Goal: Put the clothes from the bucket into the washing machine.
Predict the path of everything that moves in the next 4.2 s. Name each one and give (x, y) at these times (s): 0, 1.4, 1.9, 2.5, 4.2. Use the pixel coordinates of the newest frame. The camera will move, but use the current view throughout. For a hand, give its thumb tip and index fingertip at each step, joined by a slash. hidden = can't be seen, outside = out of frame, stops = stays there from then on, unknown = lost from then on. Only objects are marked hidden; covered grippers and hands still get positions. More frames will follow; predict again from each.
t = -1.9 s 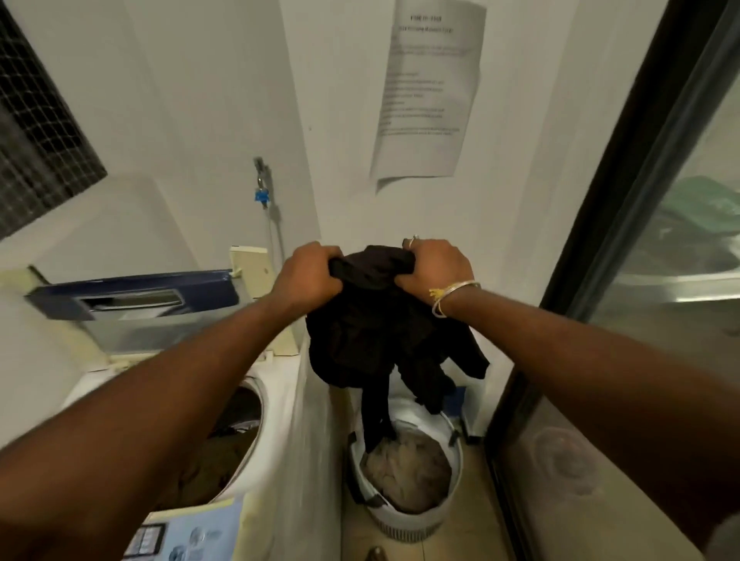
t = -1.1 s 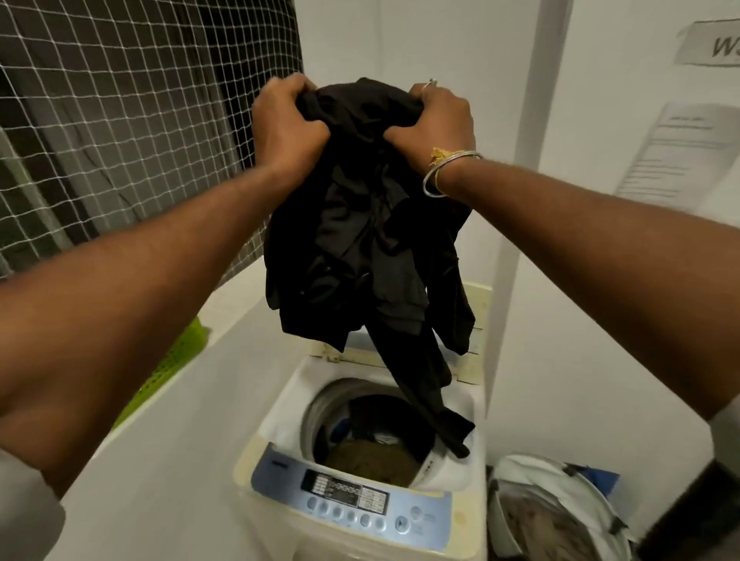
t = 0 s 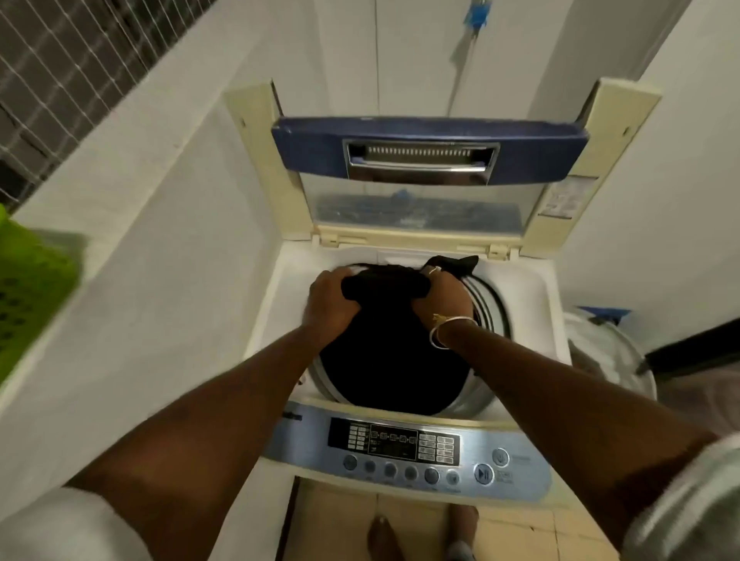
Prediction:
tan cloth: (584, 363) (584, 363) (584, 363) (584, 363) (547, 371)
left hand: (357, 299)/(357, 281) (580, 286)/(567, 287) (709, 323)/(697, 314) (645, 343)/(620, 346) (537, 377)/(532, 370)
right hand: (415, 296)/(416, 283) (597, 275)/(609, 282) (722, 333)/(718, 323) (663, 351)/(656, 350) (562, 371)/(560, 375)

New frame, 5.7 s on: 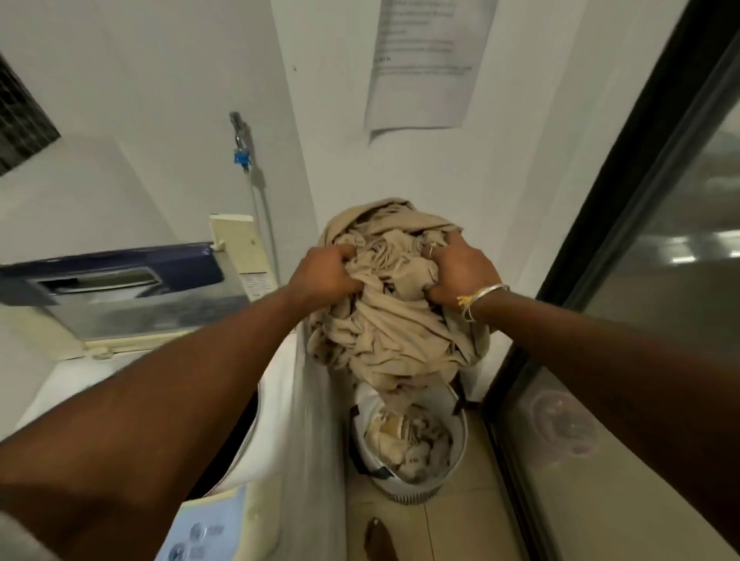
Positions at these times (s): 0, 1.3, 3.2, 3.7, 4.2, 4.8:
tan cloth: (393, 298) (52, 366) hidden hidden (197, 423) (184, 427)
left hand: (358, 283)/(356, 259) outside unknown
right hand: (426, 289)/(420, 254) (24, 327)/(42, 267) unknown

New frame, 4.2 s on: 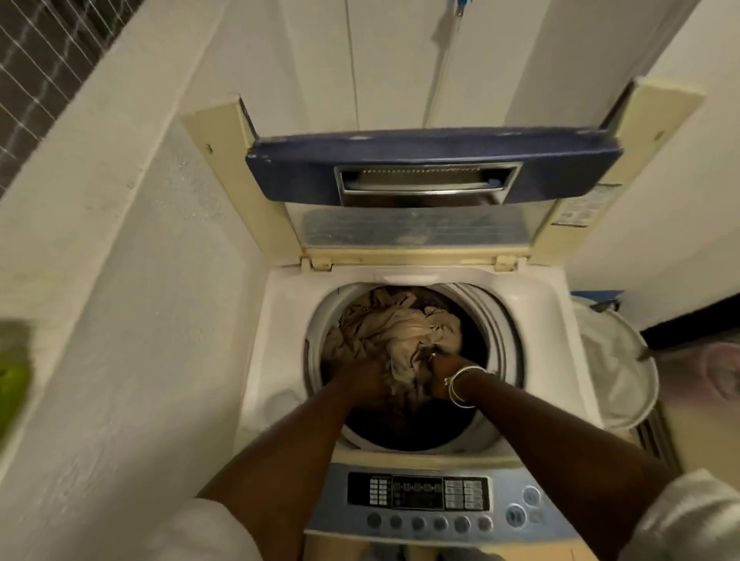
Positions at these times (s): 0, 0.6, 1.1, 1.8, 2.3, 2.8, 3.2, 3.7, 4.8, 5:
tan cloth: (395, 345) (375, 342) stops
cream patterned cloth: (561, 365) (561, 365) (561, 365) (561, 365) (561, 365) (561, 365) (546, 361) (589, 355) outside outside
left hand: (400, 389)/(396, 368) (550, 360)/(545, 343) outside (622, 357)/(612, 346) (569, 367)/(556, 358) (535, 393)/(525, 354) (527, 386)/(518, 363) (561, 370)/(555, 360) (678, 274)/(670, 250) (711, 265)/(704, 232)
right hand: (421, 382)/(429, 358) (609, 398)/(608, 369) outside (663, 376)/(659, 358) (581, 375)/(580, 357) (543, 384)/(546, 358) (539, 378)/(539, 368) (579, 363)/(576, 364) (713, 290)/(705, 255) outside

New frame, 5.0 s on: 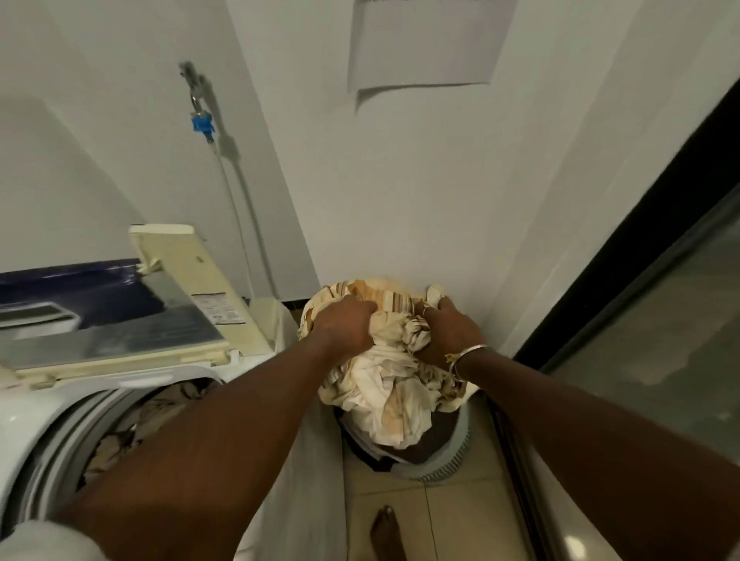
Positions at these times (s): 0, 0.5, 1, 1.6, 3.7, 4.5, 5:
cream patterned cloth: (391, 356) (374, 383) (166, 446) outside hidden hidden (191, 460)
left hand: (367, 341)/(373, 309) (334, 358)/(339, 313) (19, 429)/(47, 316) outside unknown
right hand: (411, 348)/(412, 309) (408, 365)/(411, 298) (122, 462)/(155, 316) outside unknown

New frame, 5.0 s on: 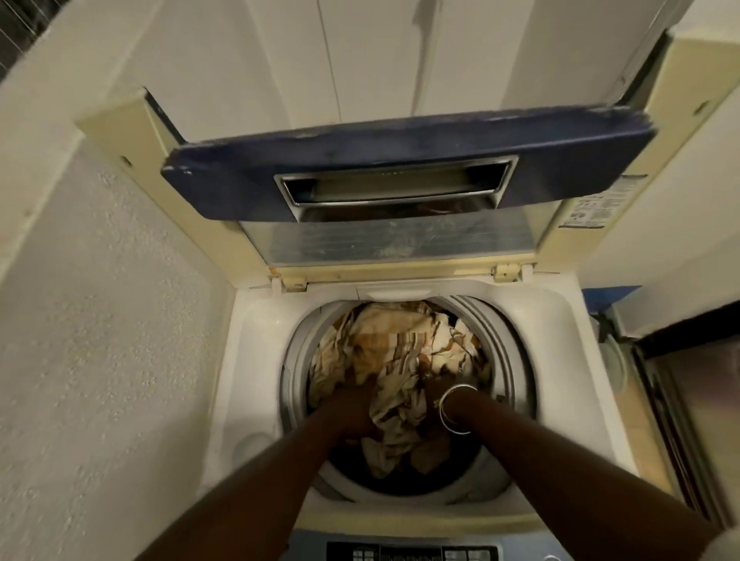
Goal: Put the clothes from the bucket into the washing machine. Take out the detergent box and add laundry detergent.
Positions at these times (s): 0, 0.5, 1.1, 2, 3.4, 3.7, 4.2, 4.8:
white detergent drawer: (399, 293) (399, 293) (399, 293) (391, 292) (398, 296) (399, 309) (398, 306) (396, 336)
left hand: (386, 433)/(376, 369) (399, 397)/(384, 383) (363, 343)/(372, 344) (367, 291)/(377, 294) (356, 292)/(380, 313) (353, 318)/(374, 320) (359, 309)/(374, 316) (364, 326)/(365, 333)
right hand: (415, 400)/(424, 363) (394, 381)/(410, 364) (424, 344)/(419, 350) (427, 288)/(415, 290) (423, 300)/(421, 301) (423, 324)/(425, 315) (439, 297)/(426, 315) (436, 315)/(435, 343)

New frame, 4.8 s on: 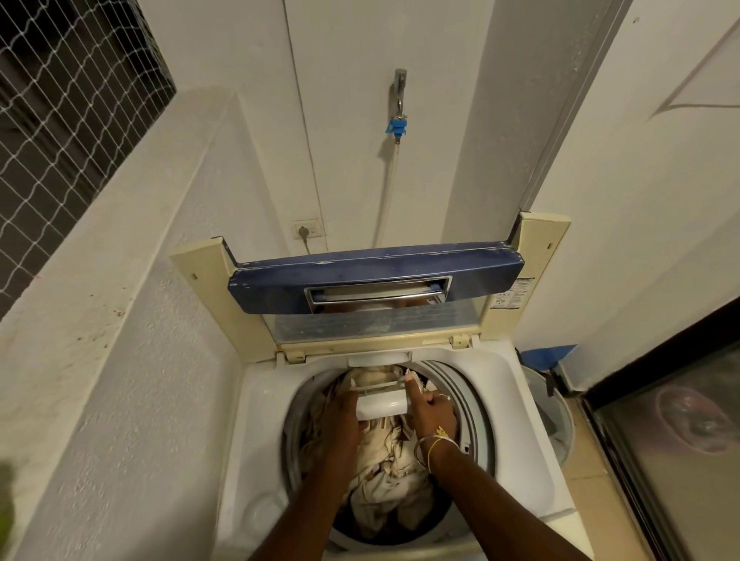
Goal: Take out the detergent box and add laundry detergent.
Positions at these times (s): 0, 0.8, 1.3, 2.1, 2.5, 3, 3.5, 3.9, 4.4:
white detergent drawer: (380, 397) (378, 440) (391, 543) (100, 462) (35, 363) (25, 371) (26, 359) stops
left hand: (355, 390)/(355, 396) (346, 476)/(347, 442) outside outside (26, 472)/(38, 451) outside outside unknown
right hand: (411, 378)/(411, 401) (417, 449)/(414, 450) outside/(454, 547) (171, 440)/(168, 402) (81, 327)/(81, 300) (76, 334)/(82, 301) (65, 403)/(53, 379) outside unknown

